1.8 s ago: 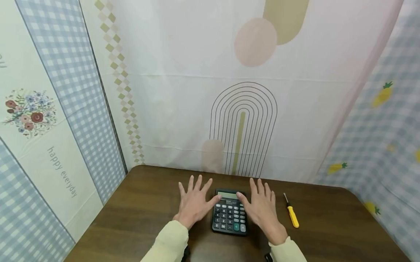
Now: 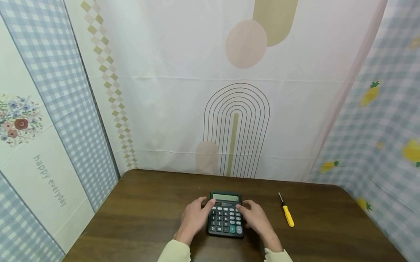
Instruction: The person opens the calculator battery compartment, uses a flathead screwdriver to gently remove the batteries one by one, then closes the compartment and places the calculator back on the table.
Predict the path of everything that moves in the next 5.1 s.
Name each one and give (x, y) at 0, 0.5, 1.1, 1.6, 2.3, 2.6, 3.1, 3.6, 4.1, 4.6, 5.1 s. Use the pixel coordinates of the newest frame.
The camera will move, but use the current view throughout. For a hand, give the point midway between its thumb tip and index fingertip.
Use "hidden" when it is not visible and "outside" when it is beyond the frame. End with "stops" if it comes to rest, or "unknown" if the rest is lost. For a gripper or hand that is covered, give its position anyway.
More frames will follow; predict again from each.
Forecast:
black desktop calculator: (226, 215) (225, 214) (226, 213) (226, 213) (226, 207) (225, 204) (225, 203) (226, 203) stops
right hand: (242, 204) (242, 205) (243, 208) (244, 206) (246, 200) (245, 197) (246, 195) (247, 197) (245, 196) stops

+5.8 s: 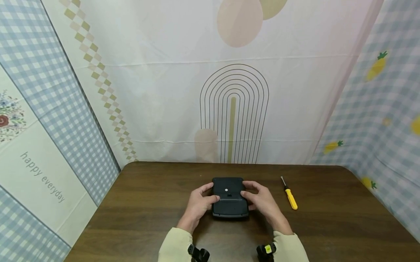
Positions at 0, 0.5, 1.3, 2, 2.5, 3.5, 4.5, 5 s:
right hand: (243, 187) (242, 191) (244, 194) (245, 192) (238, 196) (232, 203) stops

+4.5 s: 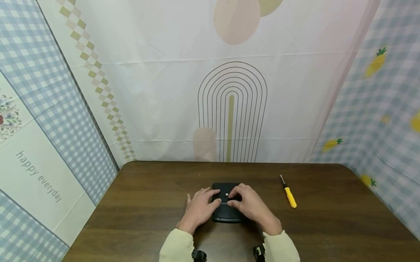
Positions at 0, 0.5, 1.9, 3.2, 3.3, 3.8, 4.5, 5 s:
black battery cover: (227, 202) (228, 202) (231, 201) (250, 196) (250, 196) (253, 198) (255, 203) (255, 206)
right hand: (230, 202) (230, 201) (233, 197) (251, 191) (252, 191) (256, 193) (256, 197) (256, 199)

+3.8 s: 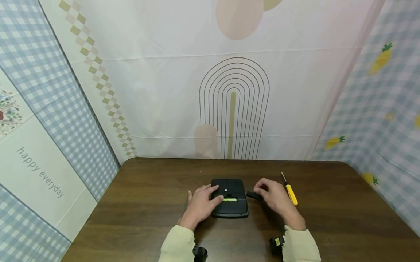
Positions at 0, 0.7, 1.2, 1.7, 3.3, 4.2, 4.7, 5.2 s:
yellow-handled screwdriver: (289, 190) (289, 190) (289, 190) (289, 190) (288, 188) (290, 189) (289, 188) (291, 181)
right hand: (257, 190) (258, 195) (257, 196) (257, 195) (290, 185) (294, 198) (296, 196) (297, 183)

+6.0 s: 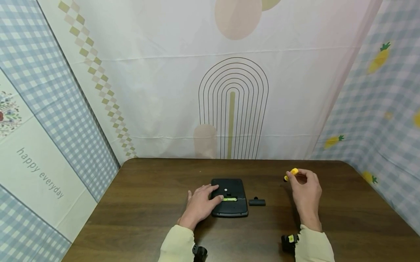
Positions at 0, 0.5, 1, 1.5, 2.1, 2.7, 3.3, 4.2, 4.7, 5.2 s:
yellow-handled screwdriver: (290, 175) (290, 176) (284, 178) (274, 177) (259, 177) (248, 179) (246, 182) (250, 182) stops
right hand: (294, 172) (292, 170) (288, 168) (281, 166) (265, 167) (255, 168) (251, 171) (258, 172) (263, 173) (262, 171)

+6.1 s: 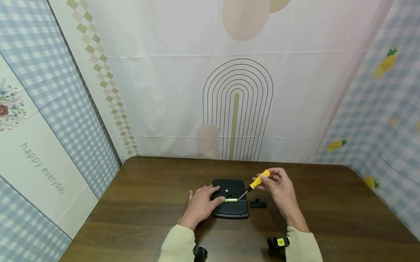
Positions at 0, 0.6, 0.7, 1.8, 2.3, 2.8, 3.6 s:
yellow-handled screwdriver: (255, 184) (255, 183) (255, 183) (259, 182) (265, 180) (270, 179) (281, 178)
right hand: (265, 174) (265, 174) (265, 173) (269, 172) (274, 170) (278, 170) (287, 170)

